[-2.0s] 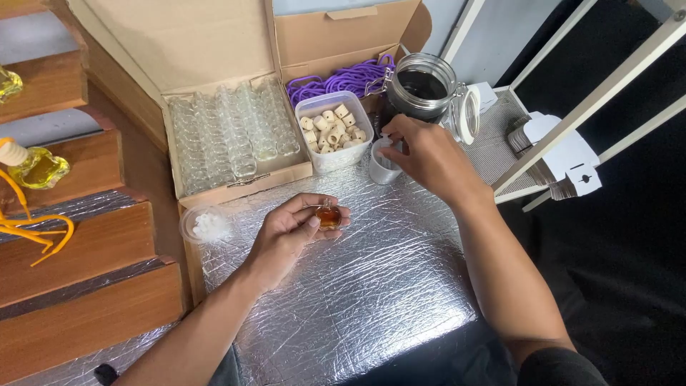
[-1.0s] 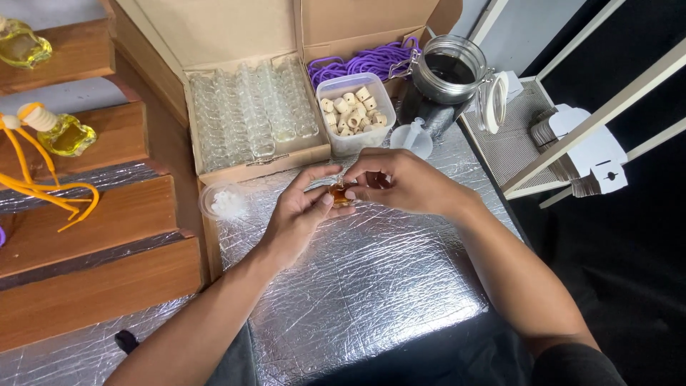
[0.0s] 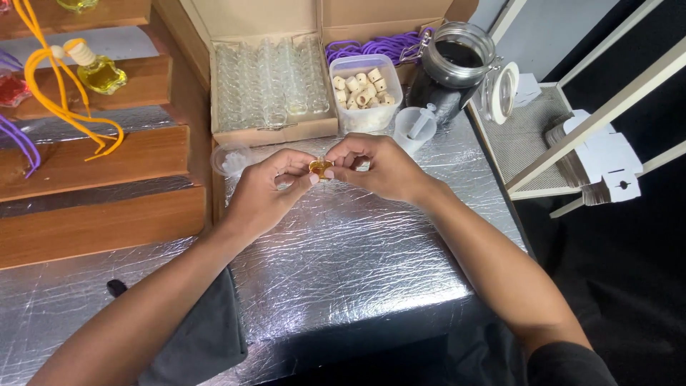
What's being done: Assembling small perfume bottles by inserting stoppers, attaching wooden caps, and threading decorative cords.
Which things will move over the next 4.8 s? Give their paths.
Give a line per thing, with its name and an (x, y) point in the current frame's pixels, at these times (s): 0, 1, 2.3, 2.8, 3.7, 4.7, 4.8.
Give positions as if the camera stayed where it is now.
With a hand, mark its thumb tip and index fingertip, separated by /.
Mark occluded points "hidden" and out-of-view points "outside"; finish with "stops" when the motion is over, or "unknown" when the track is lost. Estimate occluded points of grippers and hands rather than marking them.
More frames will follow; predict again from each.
small glass bottle of amber perfume: (319, 168) (269, 197) (279, 195) (300, 158) (314, 181) (306, 176) (308, 178)
tiny translucent plastic stopper: hidden hidden (299, 163) (321, 144) (315, 163) (303, 161) (306, 163)
left hand: (316, 180)/(315, 162) (266, 208)/(264, 188) (276, 207)/(276, 187) (297, 168)/(296, 153) (308, 195)/(310, 180) (302, 185)/(303, 175) (303, 187)/(306, 177)
right hand: (331, 177)/(325, 163) (233, 172)/(240, 168) (301, 164)/(296, 157) (324, 145)/(319, 134) (324, 156)/(317, 148) (307, 206)/(302, 157) (308, 203)/(304, 157)

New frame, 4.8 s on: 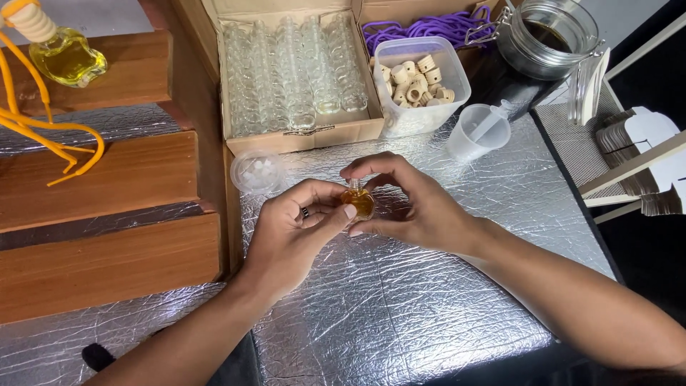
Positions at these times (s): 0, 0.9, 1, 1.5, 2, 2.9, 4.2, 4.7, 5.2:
small glass bottle of amber perfume: (358, 202) (365, 208) (366, 209) (361, 216) (364, 219) (362, 218) (362, 221) (358, 213) (358, 213)
tiny translucent plastic stopper: (354, 181) (363, 187) (364, 187) (357, 195) (359, 197) (358, 198) (362, 202) (356, 193) (357, 195)
left hand: (354, 216)/(354, 201) (359, 216)/(362, 198) (349, 209)/(363, 194) (351, 214)/(379, 211) (351, 217)/(379, 209) (353, 217)/(378, 216) (351, 220)/(377, 219) (351, 211)/(375, 201) (345, 211)/(371, 199)
right hand: (355, 234)/(352, 174) (360, 229)/(361, 178) (361, 230)/(365, 179) (352, 240)/(357, 184) (356, 239)/(359, 192) (353, 238)/(353, 190) (357, 240)/(359, 195) (351, 230)/(356, 181) (358, 232)/(354, 188)

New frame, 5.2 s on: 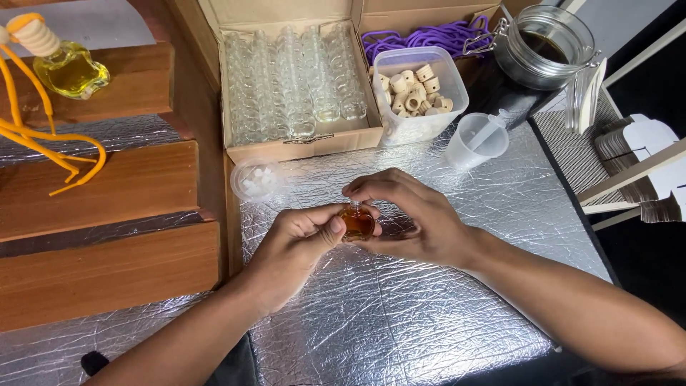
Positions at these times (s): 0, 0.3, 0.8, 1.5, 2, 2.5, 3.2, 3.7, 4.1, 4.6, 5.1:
small glass bottle of amber perfume: (357, 222) (353, 220) (380, 180) (360, 197) (390, 173) (389, 186) (369, 184) (368, 203) (373, 205) (372, 210) (370, 203)
tiny translucent plastic stopper: (356, 204) (352, 199) (384, 156) (360, 175) (394, 149) (394, 162) (370, 164) (368, 183) (371, 183) hidden hidden
grey and yellow microfiber cloth: (227, 367) (227, 367) (227, 367) outside (349, 268) (366, 250) (377, 241) (370, 237) (370, 238) (369, 237) (371, 233)
left hand: (344, 219)/(369, 207) (343, 216)/(367, 205) (326, 203)/(343, 170) outside/(259, 363) (394, 276)/(407, 235) (358, 228)/(356, 197) (343, 202)/(338, 199) (343, 192)/(355, 197) (359, 202)/(352, 181) (372, 215)/(372, 211) (362, 201)/(371, 196)
right hand: (357, 240)/(353, 197) (352, 237)/(351, 189) (370, 196)/(392, 147) (351, 220)/(361, 169) (374, 192)/(400, 144) (371, 205)/(399, 153) (366, 201)/(370, 155) (362, 221)/(365, 172) (368, 220)/(372, 173) (364, 229)/(362, 187) (364, 222)/(366, 176)

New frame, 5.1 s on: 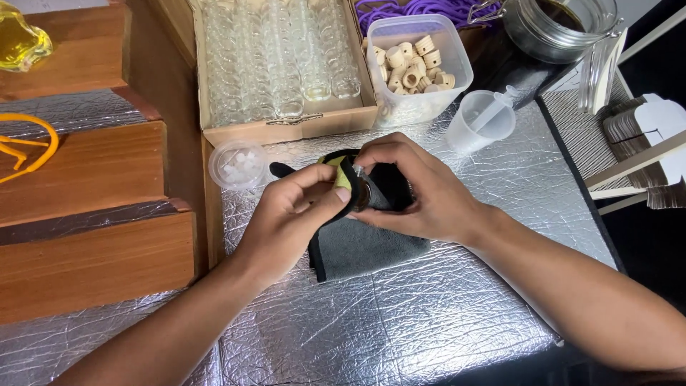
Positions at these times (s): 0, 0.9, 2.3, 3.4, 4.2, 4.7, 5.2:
small glass bottle of amber perfume: (362, 191) (356, 190) (352, 181) (353, 182) (354, 174) (356, 176) (352, 172)
left hand: (352, 189)/(363, 183) (342, 174)/(361, 181) (337, 178)/(352, 172) (350, 190)/(347, 184) (358, 196)/(352, 178) (348, 186)/(352, 178) (352, 193)/(351, 171)
right hand: (356, 211)/(357, 161) (366, 171)/(352, 156) (365, 173)/(362, 165) (361, 183)/(358, 174) (365, 175)/(362, 166) stops

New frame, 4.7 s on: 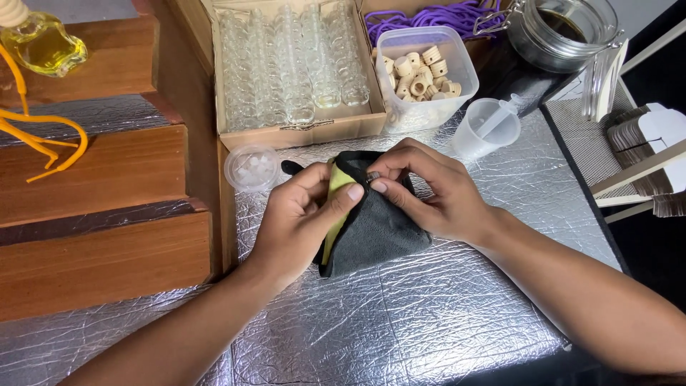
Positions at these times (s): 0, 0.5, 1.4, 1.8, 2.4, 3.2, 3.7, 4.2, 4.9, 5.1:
left hand: (359, 189)/(362, 182) (362, 196)/(361, 175) (354, 185)/(362, 166) (348, 187)/(350, 179) (358, 189)/(348, 186) (350, 187)/(347, 190) (345, 184)/(343, 191) (346, 189)/(350, 183) (359, 200)/(361, 184) (356, 197)/(360, 179)
right hand: (374, 180)/(371, 174) (376, 179)/(376, 168) (384, 177)/(377, 162) (380, 176)/(373, 160) (383, 178)/(375, 165) (377, 179)/(369, 169) (377, 180)/(371, 170) (379, 180)/(373, 168) (377, 188)/(367, 182) (373, 192)/(366, 185)

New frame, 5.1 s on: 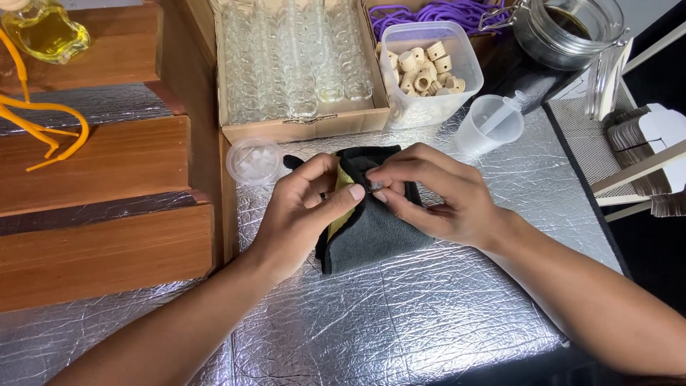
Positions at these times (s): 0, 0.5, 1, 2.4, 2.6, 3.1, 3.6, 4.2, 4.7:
tiny translucent plastic stopper: (378, 185) (375, 190) (374, 191) (383, 184) (379, 181) (376, 188) (381, 176) (382, 179) (386, 169)
left hand: (360, 192)/(363, 174) (356, 182)/(365, 173) (360, 187)/(367, 178) (367, 191)/(378, 178) (359, 184)/(368, 175) (356, 189)/(366, 178) (360, 189)/(370, 177) (351, 181)/(363, 178) (354, 171)/(369, 158)
right hand: (377, 187)/(371, 180) (376, 193)/(372, 186) (376, 194)/(372, 187) (380, 190)/(383, 180) (378, 185)/(378, 176) (374, 191)/(374, 184) (380, 180)/(379, 175) (380, 182)/(381, 174) (387, 169)/(381, 156)

